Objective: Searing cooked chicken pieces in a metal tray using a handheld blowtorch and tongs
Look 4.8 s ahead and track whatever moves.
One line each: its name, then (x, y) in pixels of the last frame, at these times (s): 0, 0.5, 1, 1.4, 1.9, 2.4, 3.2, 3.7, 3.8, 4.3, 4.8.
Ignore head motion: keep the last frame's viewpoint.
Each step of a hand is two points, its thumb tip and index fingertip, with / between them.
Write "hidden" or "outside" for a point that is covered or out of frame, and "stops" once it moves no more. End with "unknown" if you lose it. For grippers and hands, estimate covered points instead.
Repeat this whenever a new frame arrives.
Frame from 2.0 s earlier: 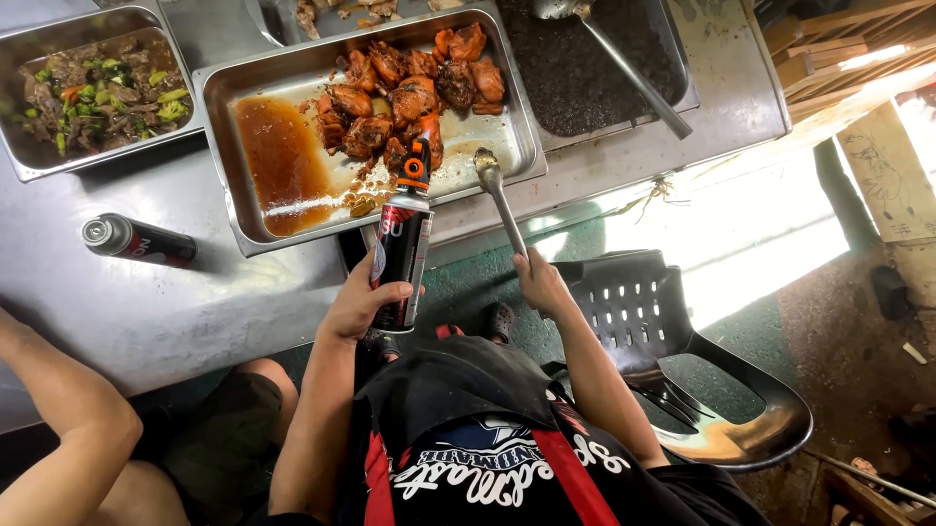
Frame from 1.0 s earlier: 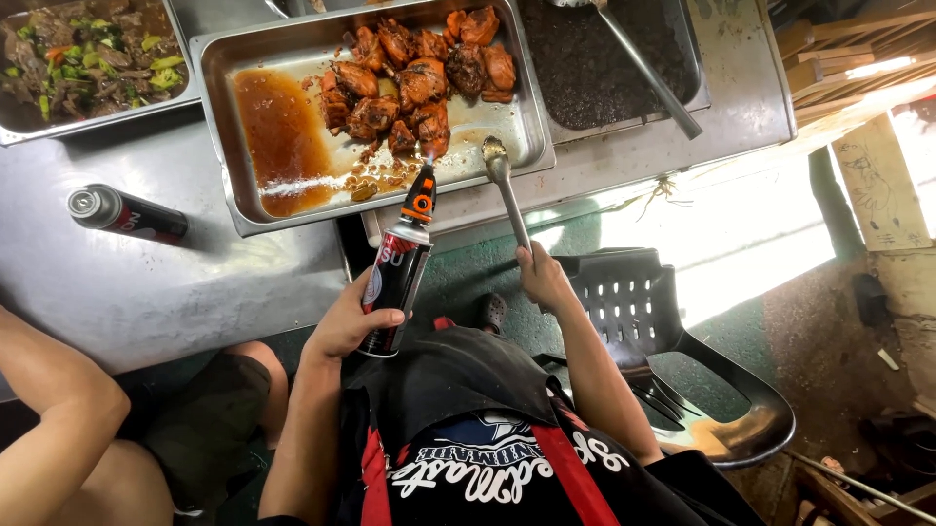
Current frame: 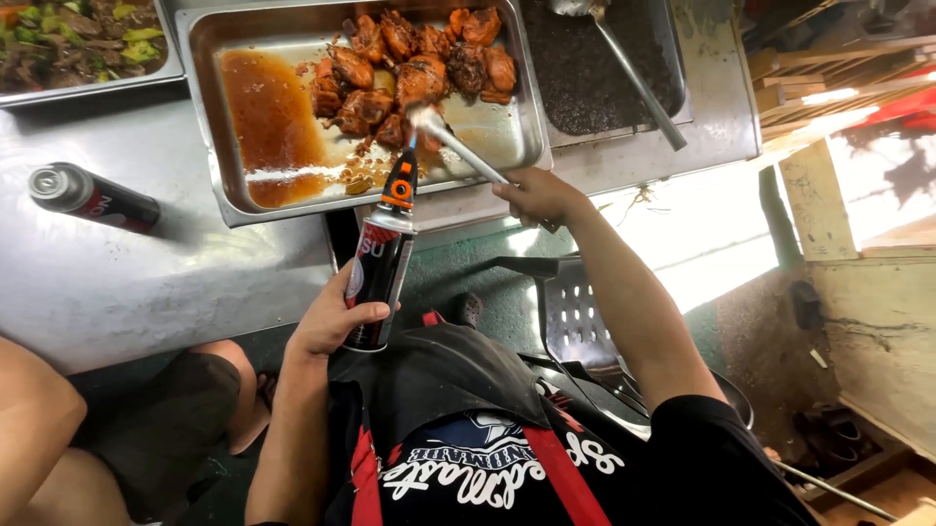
metal tongs: (475, 161) (525, 157) (482, 163) (517, 166) (519, 178) (528, 185) (524, 187) (524, 186) (524, 186) (525, 195) (554, 188)
glazed chicken piece: (427, 134) (473, 124) (424, 144) (427, 137) (416, 129) stops
right hand: (497, 188)/(495, 182) (549, 191)/(569, 162) (503, 187)/(504, 185) (541, 193)/(549, 180) (546, 212)/(550, 201) (552, 222)/(562, 214) (543, 225)/(551, 220) (543, 225)/(549, 220) (538, 228)/(548, 222) (540, 235)/(549, 229) (560, 234)/(565, 229)

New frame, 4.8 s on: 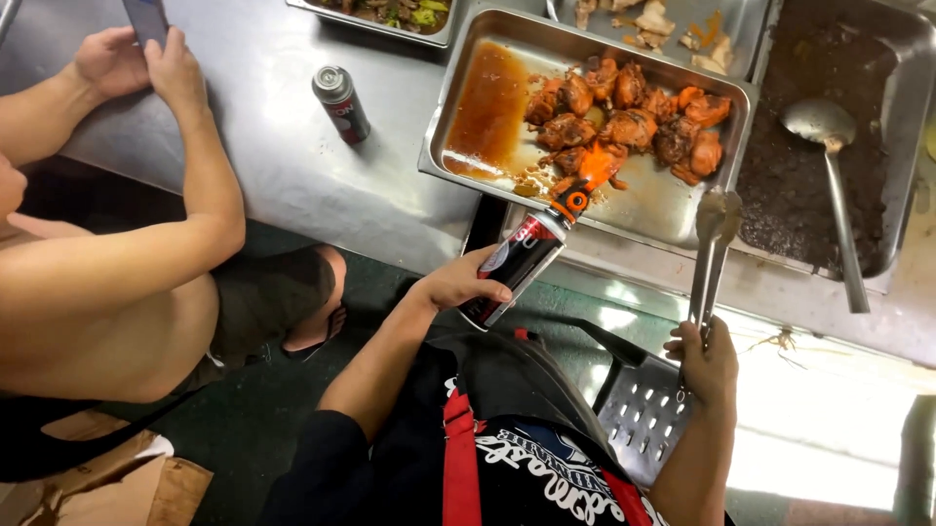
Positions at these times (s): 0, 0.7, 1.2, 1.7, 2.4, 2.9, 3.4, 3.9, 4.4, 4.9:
butane blowtorch with orange head: (521, 260) (517, 263) (533, 251) (508, 241) (499, 244) (501, 262) (514, 276) (522, 281) (521, 279) (531, 277)
metal tongs: (706, 278) (707, 278) (694, 290) (688, 286) (687, 285) (669, 285) (674, 289) stops
left hand: (518, 304)/(526, 265) (513, 307)/(526, 261) (525, 301)/(534, 270) (499, 271)/(513, 253) (485, 279)/(497, 264) (491, 300)/(499, 271) (508, 341)/(512, 274) (509, 330)/(515, 270) (504, 328)/(511, 267) (520, 332)/(526, 271)
right hand: (690, 322)/(695, 320) (682, 326)/(704, 316) (671, 331)/(691, 324) (668, 333)/(692, 326) (665, 334)/(687, 322) (649, 335)/(680, 328) (647, 333)/(672, 326) (655, 338)/(678, 329) stops

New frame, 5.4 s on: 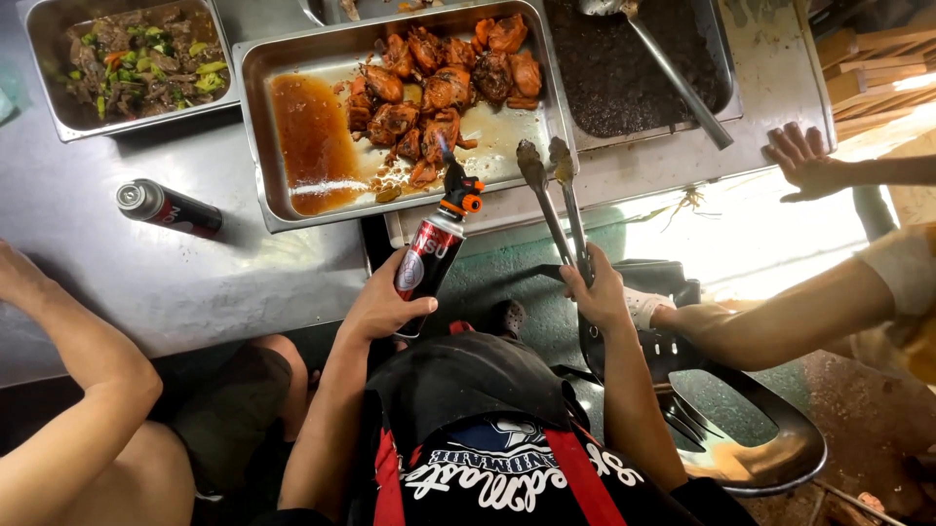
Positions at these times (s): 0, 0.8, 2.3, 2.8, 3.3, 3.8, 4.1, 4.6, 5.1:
butane blowtorch with orange head: (430, 260) (490, 247) (507, 264) (492, 279) (491, 281) (501, 279) (512, 269) (523, 245) (504, 217)
metal tongs: (563, 216) (589, 200) (611, 200) (614, 202) (614, 204) (619, 203) (625, 201) (634, 208) (614, 185)
left hand: (442, 306)/(419, 250) (516, 287)/(478, 239) (537, 302)/(492, 260) (526, 310)/(476, 274) (526, 315)/(477, 278) (539, 310)/(491, 276) (551, 300)/(501, 267) (555, 283)/(511, 246) (533, 254)/(491, 216)
right hand: (562, 267)/(580, 249) (605, 241)/(602, 232) (626, 240)/(629, 227) (630, 242)/(633, 227) (631, 244)/(632, 230) (634, 243)/(636, 228) (642, 245)/(641, 231) (648, 251)/(646, 239) (626, 227)/(631, 216)

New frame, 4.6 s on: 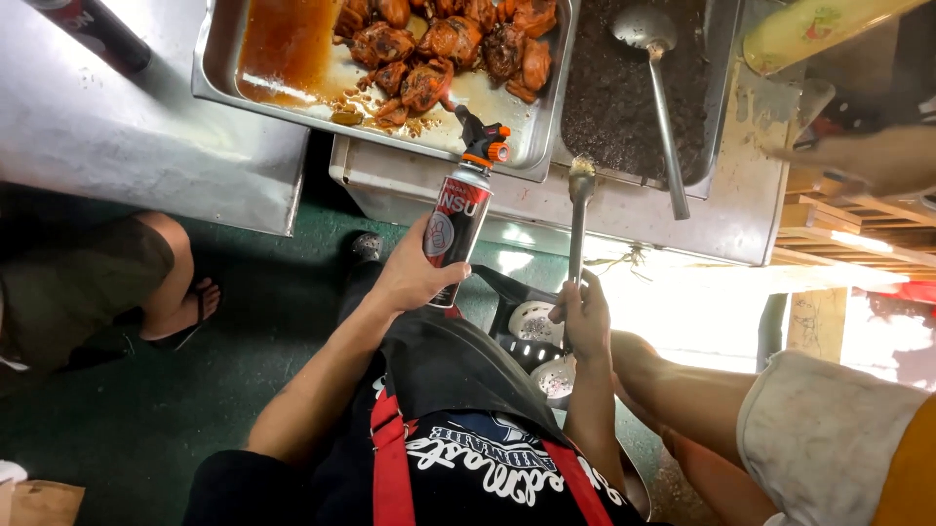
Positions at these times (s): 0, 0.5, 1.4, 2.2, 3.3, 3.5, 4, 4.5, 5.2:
butane blowtorch with orange head: (456, 224) (449, 186) (371, 164) (362, 153) (370, 135) (373, 140) (363, 128) (346, 116) (343, 140)
metal tongs: (578, 237) (569, 206) (500, 81) (485, 81) (534, 174) (531, 176) (525, 174) stops
glazed chicken piece: (452, 39) (452, 39) (452, 39) (432, 39) hidden hidden hidden (428, 32) (428, 32)
left hand: (470, 273)/(445, 221) (460, 235)/(438, 181) (373, 218)/(371, 159) (370, 204)/(366, 160) (373, 182)/(368, 133) (375, 183)/(372, 134) (369, 182)/(374, 142) (350, 173)/(355, 134) (350, 189)/(357, 154)
right hand: (573, 281)/(576, 271) (562, 250)/(572, 243) (524, 132)/(535, 92) (489, 131)/(507, 113) (522, 218)/(531, 217) (517, 219)/(522, 218) (510, 217)/(515, 213) stops

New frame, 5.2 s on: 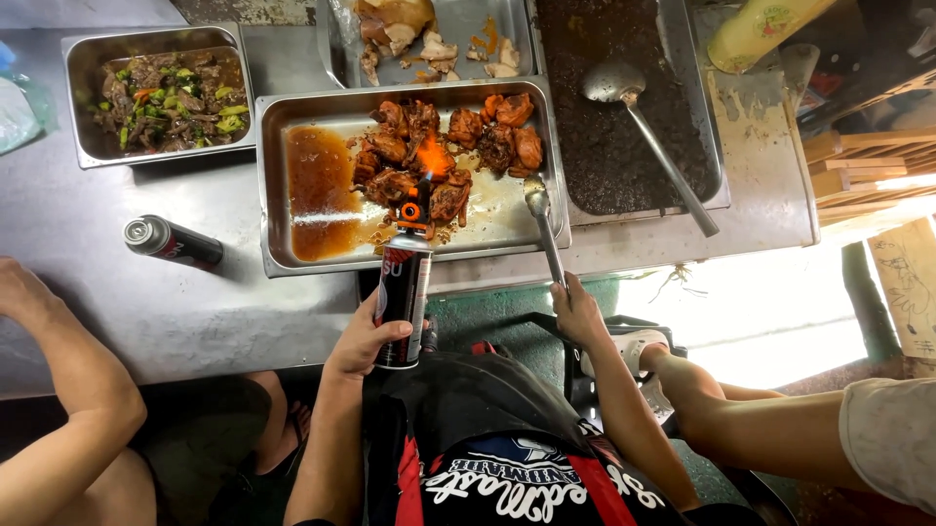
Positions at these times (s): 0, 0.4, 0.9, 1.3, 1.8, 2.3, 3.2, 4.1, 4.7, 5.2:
butane blowtorch with orange head: (402, 289) (382, 264) (380, 262) (358, 267) (361, 288) (391, 302) (417, 300) (380, 228) (364, 219) (329, 222)
metal tongs: (548, 241) (548, 240) (549, 240) (546, 240) (550, 238) (548, 243) (546, 243) (547, 244) (488, 174) (408, 131)
left hand: (419, 329)/(415, 294) (400, 308)/(392, 276) (400, 304)/(390, 271) (382, 305)/(371, 275) (385, 325)/(374, 293) (413, 341)/(401, 302) (434, 337)/(424, 298) (402, 265)/(390, 239) (380, 255)/(369, 228) (344, 254)/(336, 219)
right hand: (552, 287)/(555, 278) (553, 286)/(554, 278) (552, 284)/(553, 279) (551, 285)/(553, 278) (555, 284)/(555, 279) (555, 287)/(555, 283) (555, 290)/(552, 284) (554, 289)/(555, 283) (512, 219)/(524, 199) (437, 155)/(448, 140)

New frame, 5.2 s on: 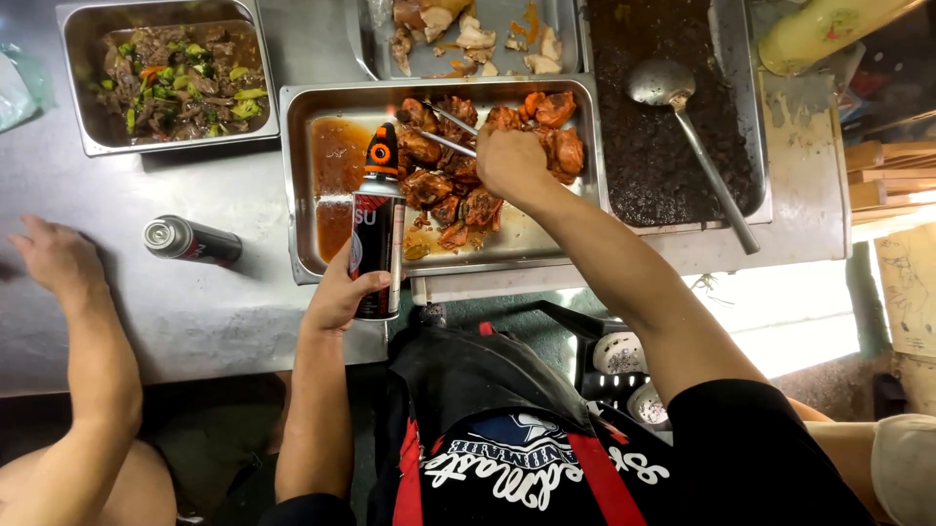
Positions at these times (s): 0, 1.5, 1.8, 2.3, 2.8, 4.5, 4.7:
butane blowtorch with orange head: (377, 238) (391, 279) (407, 291) (418, 293) (414, 292) hidden (418, 291)
metal tongs: (453, 134) (488, 166) (500, 176) (508, 184) (568, 209) (575, 281) (581, 276)
glazed chicken piece: (420, 145) (424, 165) (440, 181) (457, 193) (457, 193) hidden hidden
left hand: (394, 275)/(383, 233) (411, 315)/(396, 274) (426, 328)/(413, 290) (440, 334)/(427, 298) (441, 334)/(425, 296) (491, 212)/(498, 178) (424, 318)/(416, 284)
right hand: (484, 162)/(495, 144) (521, 200)/(526, 185) (534, 208)/(537, 196) (535, 219)/(543, 198) (577, 263)/(585, 245) (590, 315)/(590, 319) (586, 339)/(577, 334)

